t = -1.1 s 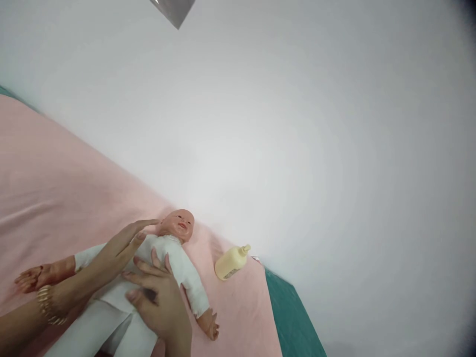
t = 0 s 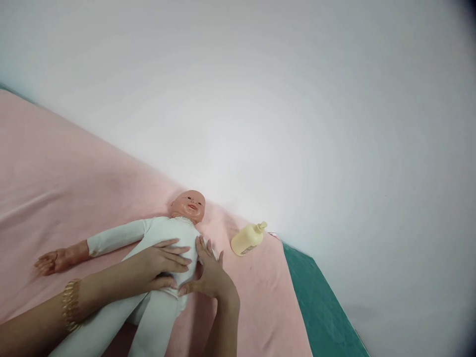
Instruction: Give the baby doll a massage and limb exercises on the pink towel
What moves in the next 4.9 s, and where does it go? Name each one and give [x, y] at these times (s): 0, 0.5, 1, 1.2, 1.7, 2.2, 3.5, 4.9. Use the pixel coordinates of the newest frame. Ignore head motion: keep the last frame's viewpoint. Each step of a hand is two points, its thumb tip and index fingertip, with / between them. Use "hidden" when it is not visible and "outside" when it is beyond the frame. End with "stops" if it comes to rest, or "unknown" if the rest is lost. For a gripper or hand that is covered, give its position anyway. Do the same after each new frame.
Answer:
left hand: [178, 280]/[191, 275] [157, 234]/[168, 221] [146, 236]/[159, 217] [145, 232]/[157, 216] [148, 232]/[161, 220] [173, 279]/[188, 275] [149, 229]/[159, 218] [167, 283]/[188, 245]
right hand: [172, 292]/[198, 238] [170, 287]/[199, 239] [129, 281]/[136, 250] [143, 265]/[153, 238] [174, 251]/[194, 231] [192, 250]/[196, 235] [148, 263]/[158, 237] [177, 283]/[199, 239]

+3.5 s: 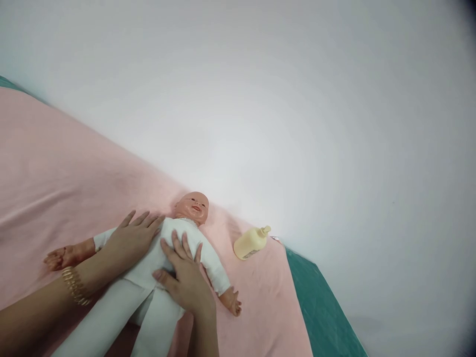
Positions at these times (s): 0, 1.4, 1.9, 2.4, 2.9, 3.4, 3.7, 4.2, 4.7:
baby doll in white outfit: [161, 265] [162, 267] [162, 267] [162, 266] [160, 266] [160, 263] [161, 266] [158, 272] [157, 274]
left hand: [153, 230]/[164, 220] [170, 285]/[191, 247] [155, 229]/[164, 219] [149, 231]/[161, 221] [152, 229]/[160, 219] [154, 231]/[162, 220] [150, 225]/[158, 202] [52, 272]/[89, 247] [82, 243]/[84, 227]
right hand: [153, 265]/[162, 238] [180, 285]/[203, 242] [179, 287]/[203, 242] [148, 277]/[153, 247] [169, 250]/[189, 227] [178, 246]/[199, 232] [189, 250]/[199, 237] [231, 320]/[236, 307] [242, 301]/[244, 287]

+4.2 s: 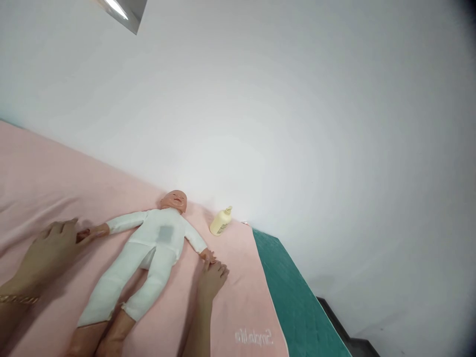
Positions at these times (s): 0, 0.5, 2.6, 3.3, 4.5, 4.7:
left hand: [87, 242]/[105, 230] [105, 222]/[99, 216] [105, 208]/[111, 208] [154, 236]/[161, 231] unknown
right hand: [209, 260]/[214, 260] [215, 246]/[218, 245] [217, 244]/[219, 242] [170, 240]/[168, 231] [217, 245]/[218, 244] [216, 243]/[219, 242]

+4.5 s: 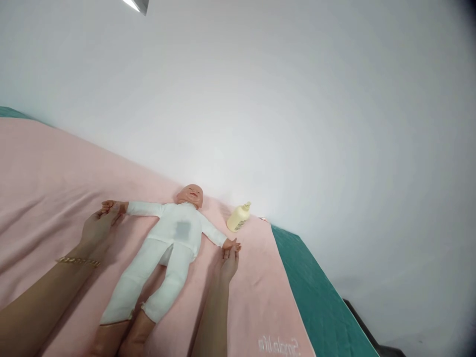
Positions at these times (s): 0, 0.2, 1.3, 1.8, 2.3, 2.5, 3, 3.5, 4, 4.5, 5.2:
right hand: [235, 244]/[236, 242] [234, 242]/[237, 240] [196, 237]/[199, 228] unknown

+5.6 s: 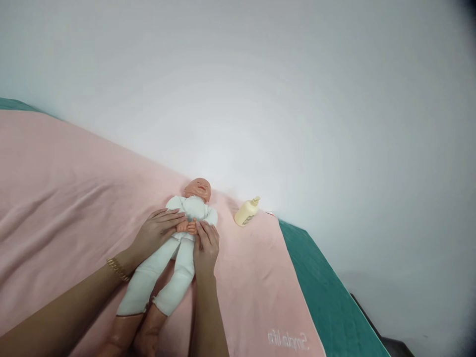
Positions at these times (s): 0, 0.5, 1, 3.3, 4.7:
left hand: [178, 225]/[185, 218] [130, 199]/[136, 201] unknown
right hand: [200, 233]/[196, 224] [238, 237]/[243, 233] [240, 239]/[238, 235] [240, 238]/[240, 236] [198, 232]/[195, 224]

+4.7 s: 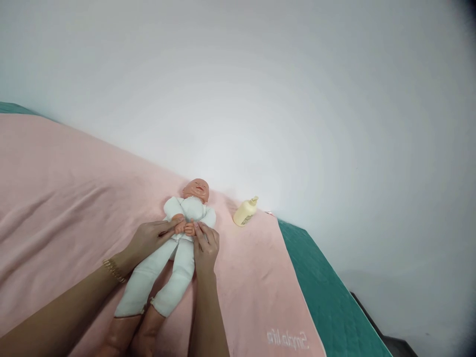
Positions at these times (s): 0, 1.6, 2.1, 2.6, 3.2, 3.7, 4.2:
left hand: [176, 228]/[182, 222] [155, 179]/[161, 180] [174, 180]/[174, 183] [177, 180]/[174, 179] [168, 188]/[157, 174] [140, 229]/[136, 224] [136, 222]/[137, 202]

